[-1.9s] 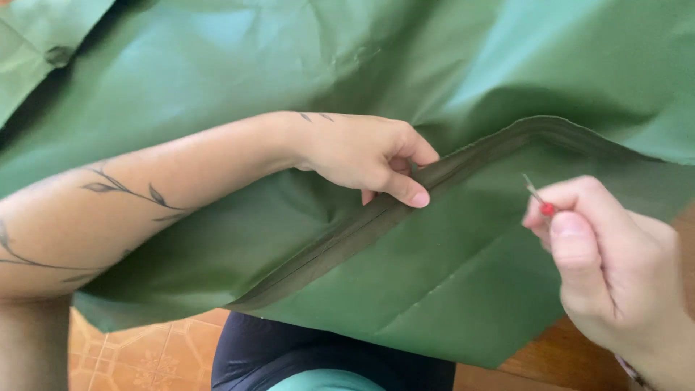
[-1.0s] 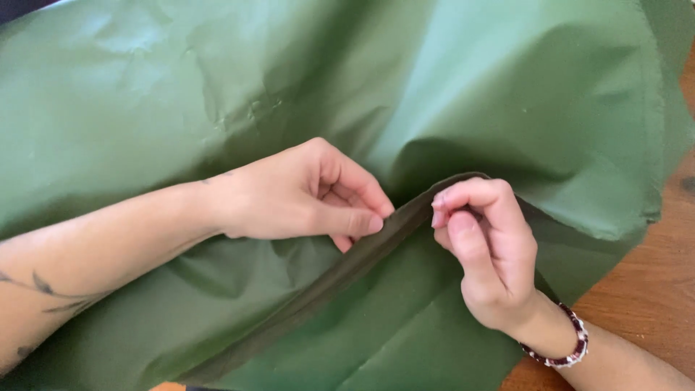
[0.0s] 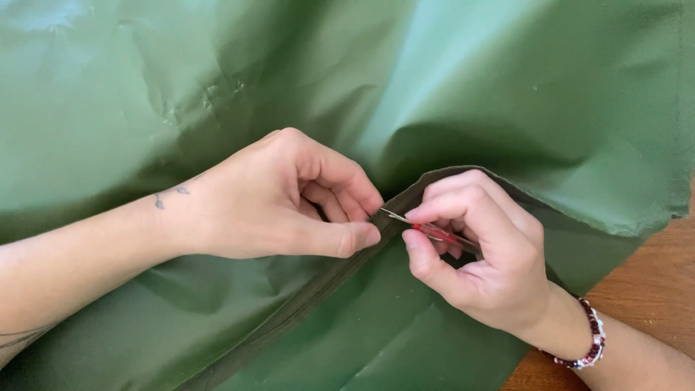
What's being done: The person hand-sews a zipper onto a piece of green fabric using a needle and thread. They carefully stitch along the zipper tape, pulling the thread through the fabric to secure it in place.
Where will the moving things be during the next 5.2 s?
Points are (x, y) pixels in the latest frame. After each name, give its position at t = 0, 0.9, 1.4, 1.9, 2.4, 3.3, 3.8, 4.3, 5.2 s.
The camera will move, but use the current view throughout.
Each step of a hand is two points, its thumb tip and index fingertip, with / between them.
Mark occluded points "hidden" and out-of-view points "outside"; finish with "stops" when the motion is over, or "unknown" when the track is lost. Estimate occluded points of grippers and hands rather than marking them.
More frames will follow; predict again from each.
green fabric with zipper: (320, 185) (322, 188) (318, 189) (322, 184) (321, 185) (318, 183) (312, 180) (319, 166) (328, 164)
red-handled seam ripper: (432, 231) (434, 244) (438, 239) (442, 234) (447, 220) (452, 187) (481, 226) (469, 234) (455, 245)
left hand: (370, 242)/(376, 234) (368, 244)/(379, 233) (373, 244)/(381, 235) (374, 234)/(397, 229) (367, 229)/(395, 228) (364, 229)/(384, 227) (379, 230)/(381, 200) (416, 236)/(456, 196) (405, 245)/(472, 206)
right hand: (410, 228)/(418, 221) (410, 229)/(415, 232) (456, 211)/(443, 204) (422, 212)/(424, 212) (434, 203)/(432, 208) (453, 194)/(448, 200) (453, 200)/(433, 191) (551, 135)/(522, 129) (434, 247)/(449, 243)

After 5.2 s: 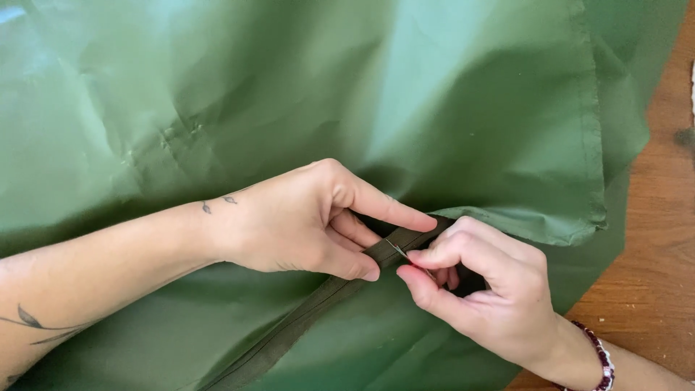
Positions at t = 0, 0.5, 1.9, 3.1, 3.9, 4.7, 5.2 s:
red-handled seam ripper: (425, 270) (428, 275) (446, 262) (462, 254) (453, 261) (461, 260) (487, 263)
left hand: (370, 271)/(438, 231) (374, 275)/(439, 237) (379, 279)/(436, 231) (379, 274)/(441, 230) (388, 264)/(435, 211) (387, 259)/(436, 210) (390, 239)/(430, 216)
right hand: (404, 272)/(418, 267) (402, 270)/(420, 272) (423, 250)/(442, 262) (445, 240)/(465, 251) (430, 242)/(446, 254) (437, 237)/(456, 249) (469, 236)/(487, 256)

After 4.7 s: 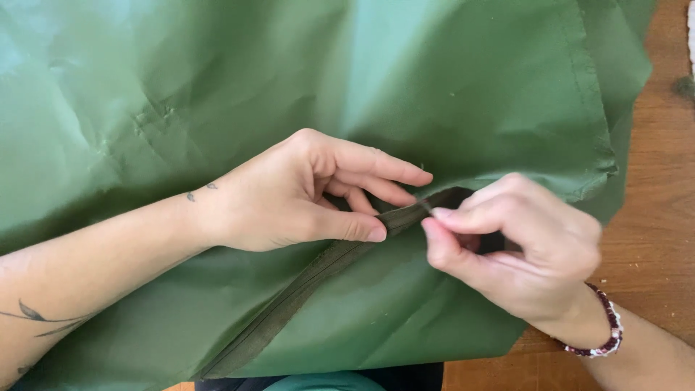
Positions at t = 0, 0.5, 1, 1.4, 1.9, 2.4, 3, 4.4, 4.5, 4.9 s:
red-handled seam ripper: (454, 231) (480, 232) (489, 216) (484, 226) (482, 226) (485, 227) (481, 219) (469, 186) (474, 177) (475, 178)
left hand: (378, 236)/(425, 183) (381, 216)/(421, 191) (380, 221)/(422, 217) (381, 225)/(423, 211) (383, 227)/(424, 213) (383, 226)/(426, 214) (383, 227)/(427, 213) (402, 174)/(412, 189) (399, 167)/(394, 186) (434, 213)/(446, 163)
right hand: (429, 211)/(448, 221) (461, 207)/(480, 225) (461, 193)/(477, 196) (456, 198)/(466, 209) (450, 201)/(460, 207) (452, 200)/(463, 208) (445, 199)/(461, 199) (462, 182)/(475, 178) (468, 176)/(482, 169) (475, 178)/(481, 168)

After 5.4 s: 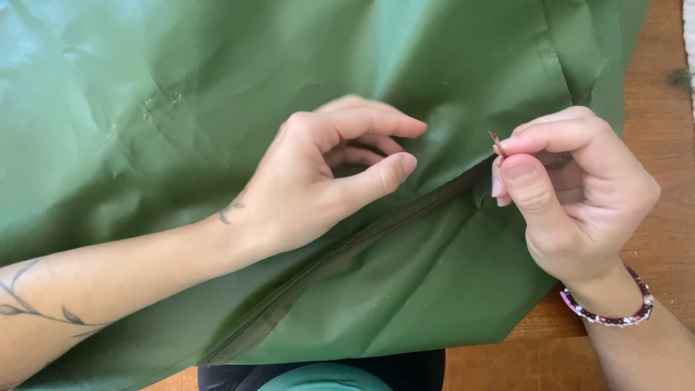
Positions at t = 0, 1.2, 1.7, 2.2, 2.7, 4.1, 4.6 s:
red-handled seam ripper: (503, 157) (498, 198) (491, 182) (504, 189) (494, 196) (492, 196) (521, 191)
left hand: (407, 167)/(421, 138) (411, 191)/(443, 154) (412, 187)/(440, 157) (410, 187)/(441, 151) (413, 192)/(438, 154) (414, 190)/(442, 159) (414, 186)/(436, 158)
right hand: (513, 151)/(513, 151) (472, 173)/(480, 175) (473, 173)/(469, 159) (475, 170)/(484, 171) (467, 174)/(475, 175) (468, 192)/(469, 179) (497, 185)/(501, 178)

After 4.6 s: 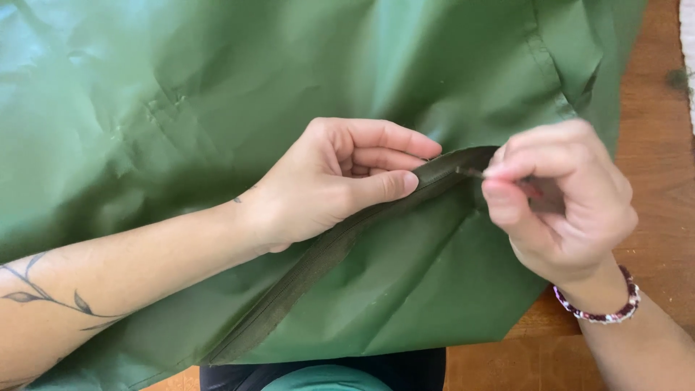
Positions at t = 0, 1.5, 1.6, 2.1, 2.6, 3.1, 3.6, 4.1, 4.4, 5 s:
green fabric with zipper: (288, 163) (293, 159) (293, 159) (293, 159) (300, 168) (217, 162) (188, 170) (176, 148) (187, 134) (179, 135)
red-handled seam ripper: (519, 186) (536, 178) (561, 200) (509, 246) outside outside (521, 199) (380, 121) (381, 147) (362, 187)
left hand: (413, 181)/(435, 155) (380, 123)/(380, 139) (406, 140)/(400, 150) (449, 244)/(486, 216) (462, 213)/(486, 171) (364, 196)/(355, 219) (421, 187)/(392, 205) (309, 173)/(351, 104) (313, 185)/(361, 134) (292, 199)/(359, 144)
right hand: (495, 180)/(499, 173) (560, 173)/(534, 153) (586, 216)/(551, 153) (488, 213)/(494, 198) outside outside (521, 210)/(442, 212) (380, 131)/(373, 114) (376, 152)/(375, 137) (355, 184)/(354, 178)

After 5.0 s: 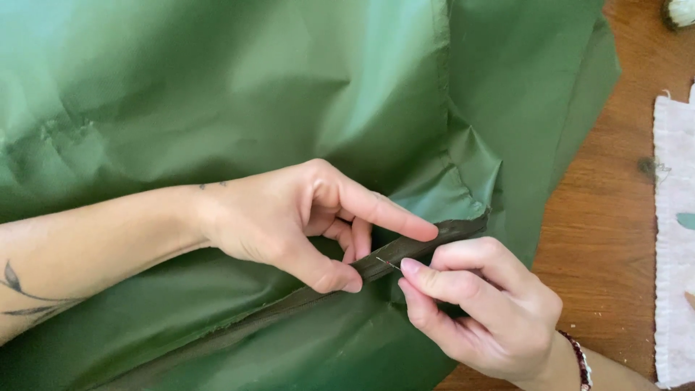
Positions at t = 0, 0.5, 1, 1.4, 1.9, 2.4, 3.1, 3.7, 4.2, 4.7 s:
green fabric with zipper: (228, 201) (229, 205) (249, 189) (244, 185) stops
red-handled seam ripper: (418, 281) (415, 274) (440, 279) (460, 282) (453, 280) (458, 271) (472, 275) (469, 273) (519, 272) (495, 272)
left hand: (350, 294)/(428, 243) (351, 291)/(428, 243) (373, 285)/(436, 241) (372, 276)/(430, 232) (369, 278)/(427, 232) (372, 272)/(431, 235) (368, 274)/(432, 224) (366, 274)/(434, 227) (375, 265)/(440, 203) (370, 258)/(430, 211)
right hand: (409, 276)/(410, 271) (404, 270)/(410, 272) (445, 239)/(459, 246) (431, 243)/(439, 263) (425, 240)/(434, 261) (428, 239)/(438, 249) (448, 237)/(456, 257) (445, 234)/(452, 254) (495, 219)/(508, 232) (471, 229)/(478, 249)

